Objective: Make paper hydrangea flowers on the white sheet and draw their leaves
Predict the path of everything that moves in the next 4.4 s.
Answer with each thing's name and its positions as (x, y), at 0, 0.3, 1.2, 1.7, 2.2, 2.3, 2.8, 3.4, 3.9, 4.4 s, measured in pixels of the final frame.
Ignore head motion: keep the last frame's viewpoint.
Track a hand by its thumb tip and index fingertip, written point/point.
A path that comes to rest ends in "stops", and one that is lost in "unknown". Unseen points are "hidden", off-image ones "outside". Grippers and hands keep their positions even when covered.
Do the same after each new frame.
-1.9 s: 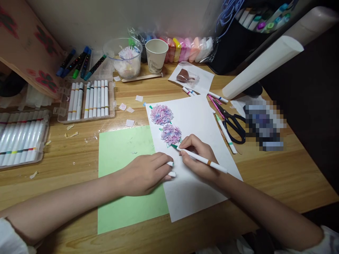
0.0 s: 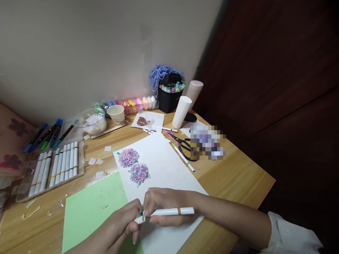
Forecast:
white marker with brown band and dark green tip: (169, 212) (163, 201) (104, 174) stops
white marker with teal band and light green tip: (183, 157) (183, 157) (179, 150) (174, 169) (169, 166) stops
white marker cap: (140, 220) (139, 213) (94, 197) (147, 220) (146, 218) stops
white marker cap with dark green rim: (141, 212) (139, 205) hidden hidden hidden hidden hidden hidden hidden hidden
left hand: (139, 226)/(142, 237) (134, 218)/(140, 227) (96, 202)/(101, 199) (147, 227)/(142, 224) (143, 222)/(144, 218) stops
right hand: (150, 225)/(150, 218) (153, 215)/(143, 207) (182, 152)/(181, 150) (161, 170)/(162, 168) (154, 168)/(162, 171) (153, 168)/(161, 171) (153, 167)/(161, 170) stops

